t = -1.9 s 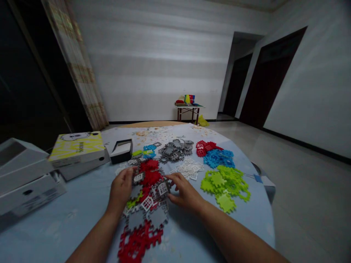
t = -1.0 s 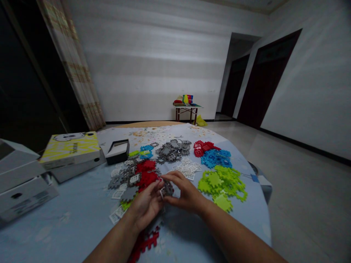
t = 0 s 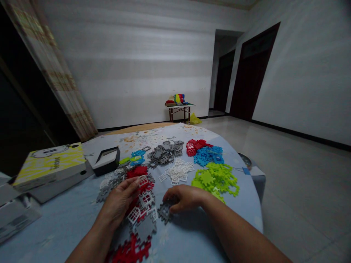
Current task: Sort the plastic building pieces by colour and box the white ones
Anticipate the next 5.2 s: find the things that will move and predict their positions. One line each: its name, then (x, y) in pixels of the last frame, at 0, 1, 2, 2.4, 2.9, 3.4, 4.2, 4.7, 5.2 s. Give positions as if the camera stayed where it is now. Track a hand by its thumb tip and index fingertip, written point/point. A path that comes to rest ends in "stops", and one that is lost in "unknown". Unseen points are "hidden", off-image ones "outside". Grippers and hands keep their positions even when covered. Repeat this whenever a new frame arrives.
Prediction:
grey open-frame building piece: (165, 212) (165, 185) hidden hidden hidden hidden hidden hidden hidden
white window piece: (143, 180) (113, 194) stops
red toothed building piece: hidden hidden (142, 185) (142, 184) (147, 172) (181, 147) hidden hidden hidden
red open-frame building piece: hidden hidden hidden hidden hidden hidden hidden (135, 186) (139, 194)
left hand: (142, 182)/(142, 179) (94, 190)/(94, 186) (96, 192)/(100, 187) stops
right hand: (171, 213)/(163, 204) (169, 183)/(166, 175) (153, 177)/(148, 173) (148, 186)/(143, 185) (153, 172)/(151, 172) (185, 149)/(185, 148) (154, 173)/(150, 172) (134, 185)/(135, 179) (144, 198)/(140, 194)

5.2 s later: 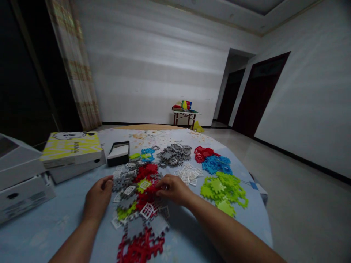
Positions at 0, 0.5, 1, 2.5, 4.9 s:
red open-frame building piece: (154, 189) (157, 184) (196, 152) hidden hidden
red toothed building piece: hidden hidden hidden (150, 173) (200, 148)
right hand: (158, 194)/(155, 189) (163, 186)/(158, 186) (199, 153)/(196, 152) (151, 177)/(151, 178) (202, 148)/(204, 145)

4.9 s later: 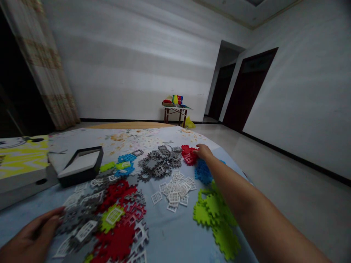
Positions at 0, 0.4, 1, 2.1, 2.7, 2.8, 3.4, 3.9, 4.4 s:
grey toothed building piece: hidden hidden (127, 206) (147, 170) hidden hidden hidden hidden hidden
lime green building piece: (112, 218) (112, 218) (112, 218) (112, 218) (112, 221) (112, 223) (134, 228) (140, 221) (146, 215)
white window piece: (114, 216) (114, 216) (114, 216) (114, 216) (114, 217) (114, 219) (135, 227) (137, 227) (139, 228)
right hand: (194, 151)/(196, 147) (180, 158)/(177, 155) (129, 206)/(123, 204) (152, 170)/(150, 163) (115, 223)/(115, 208) (118, 220)/(115, 206) (139, 220)/(137, 208) (149, 216)/(142, 209) (159, 206)/(153, 201)

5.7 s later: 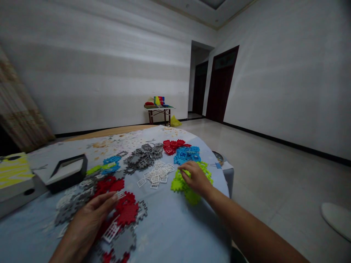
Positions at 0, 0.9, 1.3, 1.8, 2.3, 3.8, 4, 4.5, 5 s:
white window piece: (119, 195) (87, 186) hidden hidden hidden hidden hidden hidden hidden
grey open-frame building piece: (140, 210) (140, 212) (142, 211) (141, 204) (141, 166) hidden hidden hidden hidden
solid red building piece: (128, 210) (128, 210) (128, 210) (128, 210) (128, 210) (127, 202) (144, 173) (164, 149) hidden
left hand: (120, 199)/(117, 194) (92, 186)/(88, 184) (51, 221)/(49, 218) (51, 225)/(52, 221) (52, 221)/(57, 216) (55, 220)/(59, 215) (54, 221)/(58, 216) (55, 220)/(60, 215) (55, 221)/(61, 215)
right hand: (181, 173)/(177, 171) (150, 211)/(143, 209) (144, 225)/(137, 204) (147, 214)/(138, 196) (146, 174)/(145, 163) (130, 213)/(127, 193) (143, 183)/(143, 171) (164, 153)/(165, 145) (135, 196)/(132, 188)

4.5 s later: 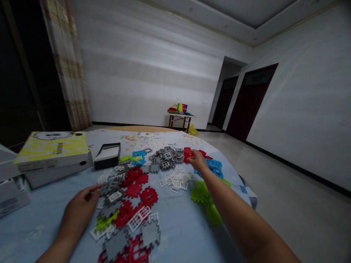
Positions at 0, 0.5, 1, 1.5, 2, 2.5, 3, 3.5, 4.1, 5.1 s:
red window-frame building piece: (149, 196) (149, 196) (148, 195) (149, 195) (150, 193) (180, 159) hidden hidden hidden hidden
white window piece: (144, 213) (144, 213) (144, 213) (144, 213) (144, 213) (144, 213) (144, 213) (144, 213) (151, 211) hidden
right hand: (188, 159)/(190, 151) (160, 191)/(157, 184) (156, 198)/(149, 197) (157, 193)/(155, 187) (149, 201)/(152, 185) (181, 163)/(180, 157) (172, 175)/(170, 169) (156, 202)/(147, 197) (154, 208)/(152, 205) (135, 229)/(137, 218)

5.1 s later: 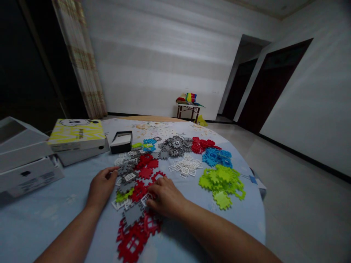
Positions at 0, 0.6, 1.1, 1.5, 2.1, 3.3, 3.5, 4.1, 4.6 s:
white window piece: (147, 199) (178, 166) hidden hidden hidden hidden hidden hidden hidden
solid grey building piece: (162, 209) (162, 209) (162, 209) (162, 209) (162, 209) (163, 207) (163, 204) (171, 148) hidden
right hand: (147, 204)/(148, 195) (179, 167)/(177, 166) (179, 174)/(175, 169) (169, 196)/(166, 194) (168, 191)/(167, 194) (166, 217)/(159, 200) (164, 220)/(159, 206) (173, 147)/(174, 150) (169, 160)/(169, 158)

